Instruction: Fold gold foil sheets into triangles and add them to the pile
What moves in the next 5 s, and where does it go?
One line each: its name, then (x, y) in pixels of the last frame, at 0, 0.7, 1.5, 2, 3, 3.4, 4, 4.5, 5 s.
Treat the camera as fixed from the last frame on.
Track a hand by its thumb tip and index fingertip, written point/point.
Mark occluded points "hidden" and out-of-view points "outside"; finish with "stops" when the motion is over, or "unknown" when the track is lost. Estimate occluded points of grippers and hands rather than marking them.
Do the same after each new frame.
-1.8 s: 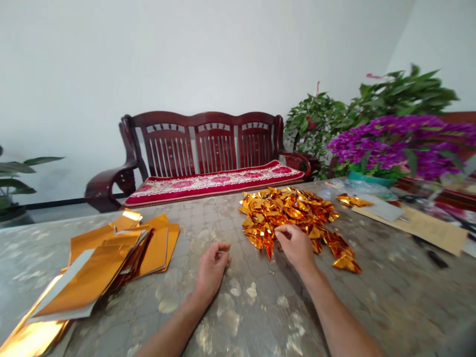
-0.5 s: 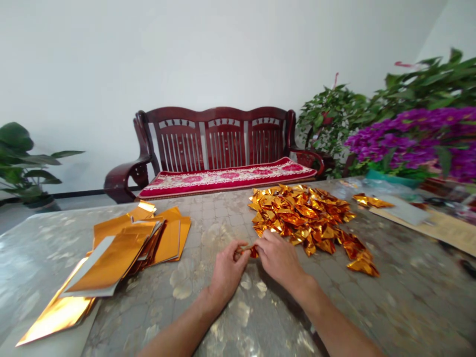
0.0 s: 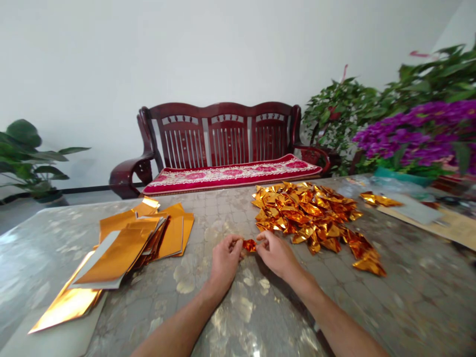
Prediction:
folded gold foil piece: (250, 245) (245, 243) (245, 241) (246, 243) (249, 248) (247, 249) (248, 240) (245, 239) (256, 228)
left hand: (241, 240)/(244, 243) (241, 241)/(242, 241) (241, 237)/(241, 242) (242, 236)/(241, 244) (248, 240)/(244, 246) (245, 240)/(249, 245) (239, 236)/(238, 239) (235, 236)/(235, 239) (230, 231)/(232, 229)
right hand: (260, 244)/(257, 239) (254, 240)/(250, 243) (253, 237)/(251, 242) (252, 237)/(249, 239) (256, 240)/(250, 240) (256, 241)/(250, 241) (258, 234)/(255, 232) (264, 243)/(257, 233) (267, 236)/(261, 236)

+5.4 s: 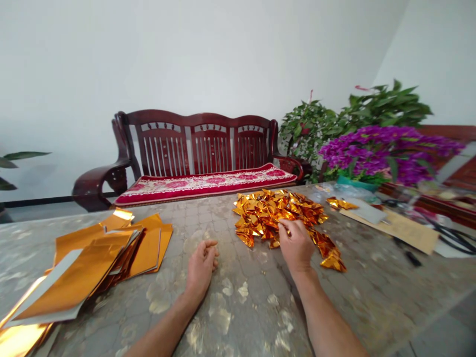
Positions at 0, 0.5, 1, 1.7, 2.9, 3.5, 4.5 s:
gold foil sheet with grey back: (72, 282) (72, 282) (72, 282) (68, 279) (175, 300) (190, 294) (199, 249)
left hand: (216, 247)/(216, 245) (214, 246)/(214, 243) (185, 229)/(189, 223) (98, 269)/(90, 267) (188, 267)/(191, 271) (194, 264)/(196, 259) (184, 262)/(189, 263)
right hand: (282, 224)/(279, 221) (255, 239)/(248, 237) (241, 251)/(235, 253) (241, 250)/(236, 252) (224, 255)/(222, 266) (206, 285)/(208, 275) (220, 255)/(210, 254)

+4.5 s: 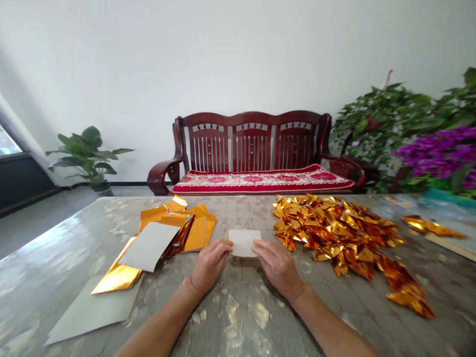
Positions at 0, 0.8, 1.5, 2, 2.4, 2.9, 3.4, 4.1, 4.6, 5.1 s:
left hand: (228, 251)/(232, 253) (234, 255)/(231, 263) (234, 251)/(229, 260) (233, 251)/(229, 259) (232, 253)/(230, 259) (231, 253)/(229, 260) (232, 255)/(229, 259) (241, 265)/(246, 261) (238, 269)/(243, 262) (230, 273)/(232, 269)
right hand: (261, 254)/(251, 250) (257, 255)/(258, 262) (258, 251)/(261, 258) (257, 250)/(262, 257) (255, 251)/(263, 257) (257, 251)/(264, 258) (256, 251)/(263, 258) (256, 251)/(257, 249) (250, 262)/(248, 262) (264, 261)/(259, 262)

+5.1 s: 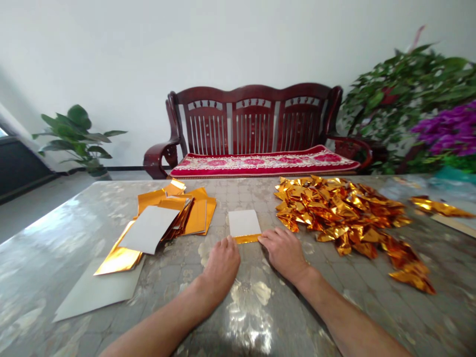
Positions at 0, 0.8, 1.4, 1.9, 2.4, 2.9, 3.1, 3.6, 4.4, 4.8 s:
gold foil sheet with grey back: (244, 225) (242, 233) (243, 247) (242, 253) (245, 234) (243, 227) stops
left hand: (231, 253)/(234, 249) (245, 260)/(247, 262) (238, 239)/(237, 224) (236, 234)/(237, 235) (240, 233)/(240, 221) (243, 242)/(240, 246) (241, 242)/(239, 246) (237, 238)/(237, 242) (233, 237)/(229, 246) (233, 238)/(228, 243)
right hand: (266, 242)/(260, 243) (261, 234)/(260, 232) (254, 241)/(251, 227) (254, 238)/(253, 235) (263, 234)/(255, 231) (253, 239)/(255, 242) (254, 242)/(254, 243) (255, 236)/(257, 240) (254, 234)/(256, 237) (254, 234)/(256, 236)

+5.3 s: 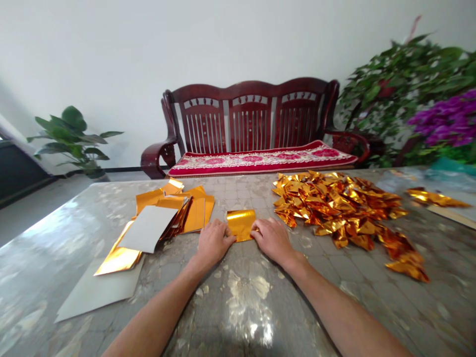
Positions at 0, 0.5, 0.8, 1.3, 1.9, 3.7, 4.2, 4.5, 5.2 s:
left hand: (233, 237)/(229, 237) (240, 246)/(243, 241) (238, 247)/(243, 239) (233, 249)/(235, 244) (232, 234)/(229, 237) unknown
right hand: (253, 231)/(255, 232) (250, 235)/(246, 235) (251, 242)/(246, 240) (257, 242)/(250, 237) (262, 243)/(259, 243) (245, 234)/(247, 225) (257, 228)/(254, 227) (251, 235)/(253, 239) (255, 239)/(254, 241)

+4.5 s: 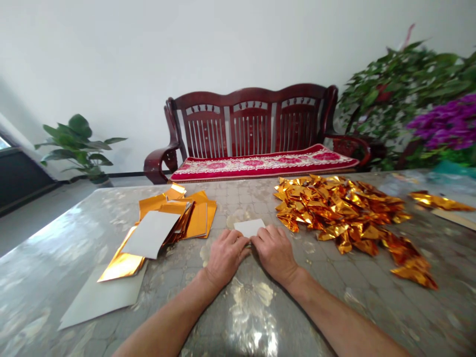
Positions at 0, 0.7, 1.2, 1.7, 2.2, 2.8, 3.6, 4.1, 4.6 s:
gold foil sheet with grey back: (250, 229) (249, 233) (249, 235) (249, 234) (249, 234) (249, 233) (249, 235) (249, 242) (250, 244)
left hand: (250, 247)/(249, 245) (243, 244)/(241, 249) (241, 240)/(238, 247) (240, 239)/(234, 245) (241, 240)/(233, 243) (248, 250)/(250, 248) (238, 259)/(242, 255) (241, 245)/(240, 233) (239, 243)/(241, 232)
right hand: (254, 240)/(255, 244) (257, 244)/(256, 246) (259, 239)/(260, 243) (259, 238)/(261, 242) (259, 240)/(261, 241) (259, 239)/(259, 234) (266, 238)/(263, 225) (261, 248)/(251, 252) (259, 243)/(248, 245)

